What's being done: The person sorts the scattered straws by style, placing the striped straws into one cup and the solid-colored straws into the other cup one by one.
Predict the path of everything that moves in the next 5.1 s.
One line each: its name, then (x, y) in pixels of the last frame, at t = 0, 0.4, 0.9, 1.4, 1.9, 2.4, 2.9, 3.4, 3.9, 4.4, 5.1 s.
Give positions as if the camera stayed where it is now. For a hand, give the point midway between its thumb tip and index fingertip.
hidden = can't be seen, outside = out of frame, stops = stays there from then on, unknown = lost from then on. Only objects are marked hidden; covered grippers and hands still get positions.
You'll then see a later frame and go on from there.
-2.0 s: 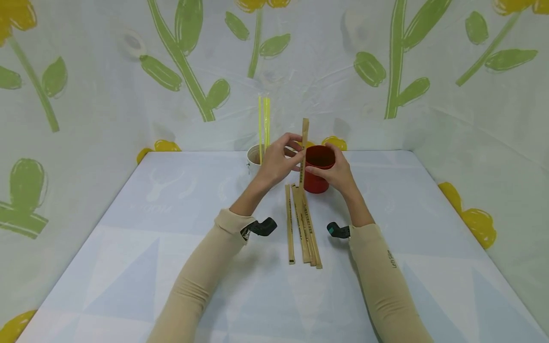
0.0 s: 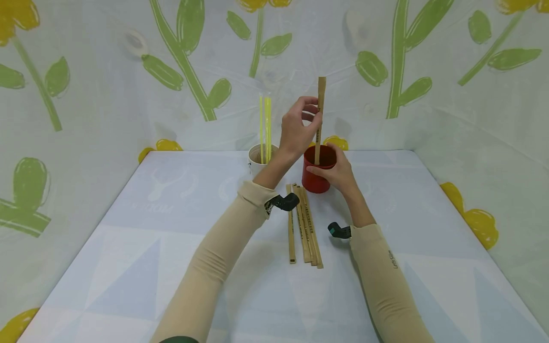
brown paper-wrapped straw: (319, 125) (321, 138) (322, 148) (323, 150) (324, 151) (323, 148) (317, 146) stops
left hand: (319, 106) (322, 119) (324, 132) (323, 136) (323, 138) (318, 137) (328, 142) (318, 155) (304, 168) (295, 176) (293, 192)

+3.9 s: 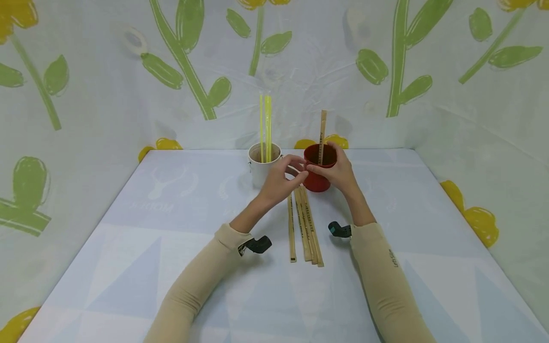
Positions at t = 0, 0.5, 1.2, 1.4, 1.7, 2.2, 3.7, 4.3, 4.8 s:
brown paper-wrapped straw: (291, 222) (291, 222) (291, 222) (291, 222) (291, 221) (285, 221) (280, 220) (279, 216) (282, 209)
left hand: (305, 167) (296, 175) (293, 191) (294, 196) (294, 201) (290, 206) (286, 203) (285, 197) (287, 192)

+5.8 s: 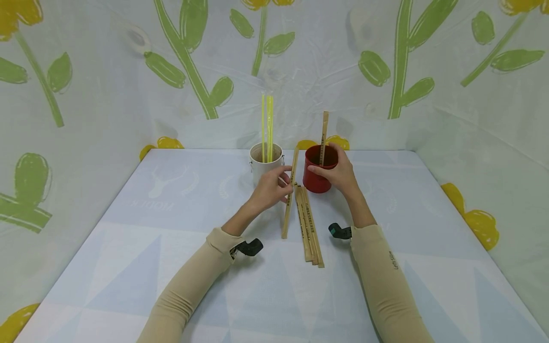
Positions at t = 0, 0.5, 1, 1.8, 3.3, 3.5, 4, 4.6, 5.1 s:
brown paper-wrapped straw: (290, 192) (291, 186) (293, 181) (303, 150) (312, 119) (311, 120) (313, 129) (318, 140) (320, 148)
left hand: (291, 179) (291, 175) (293, 173) (302, 148) (312, 112) (310, 113) (312, 121) (317, 133) (317, 134)

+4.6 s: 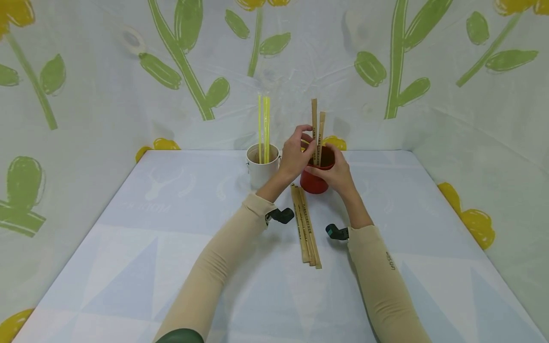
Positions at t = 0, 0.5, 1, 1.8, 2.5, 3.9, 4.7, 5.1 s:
left hand: (313, 134) (313, 135) (309, 131) (306, 126) (300, 148) (297, 186) (298, 202) (299, 205)

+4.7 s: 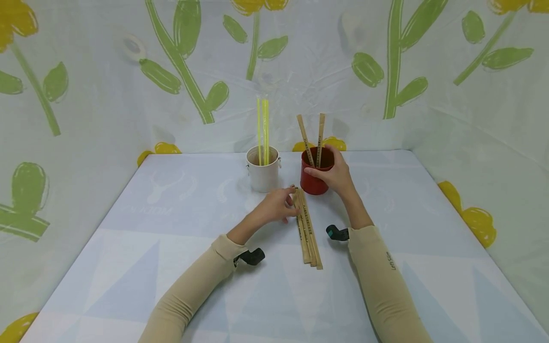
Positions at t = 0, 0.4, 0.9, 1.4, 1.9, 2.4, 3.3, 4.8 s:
brown paper-wrapped straw: (300, 224) (300, 224) (300, 224) (300, 223) (292, 223) (284, 222) (281, 222) (294, 196)
left hand: (298, 203) (299, 206) (296, 214) (294, 216) (290, 215) (287, 213) (287, 204) (295, 185)

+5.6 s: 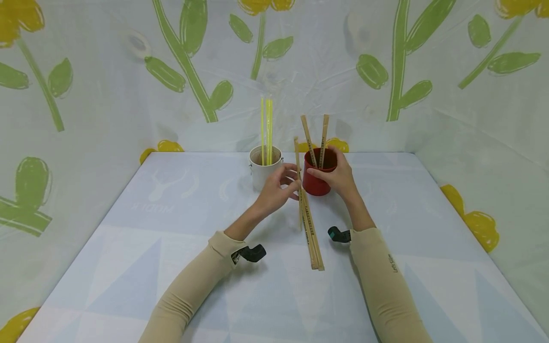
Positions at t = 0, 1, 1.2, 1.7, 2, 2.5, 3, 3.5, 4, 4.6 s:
brown paper-wrapped straw: (299, 185) (303, 158) (306, 148) (312, 136) (313, 134) (315, 136) (318, 142) (320, 146) (319, 147) (326, 148)
left hand: (299, 177) (302, 153) (306, 144) (313, 133) (314, 129) (316, 130) (317, 136) (318, 142) stops

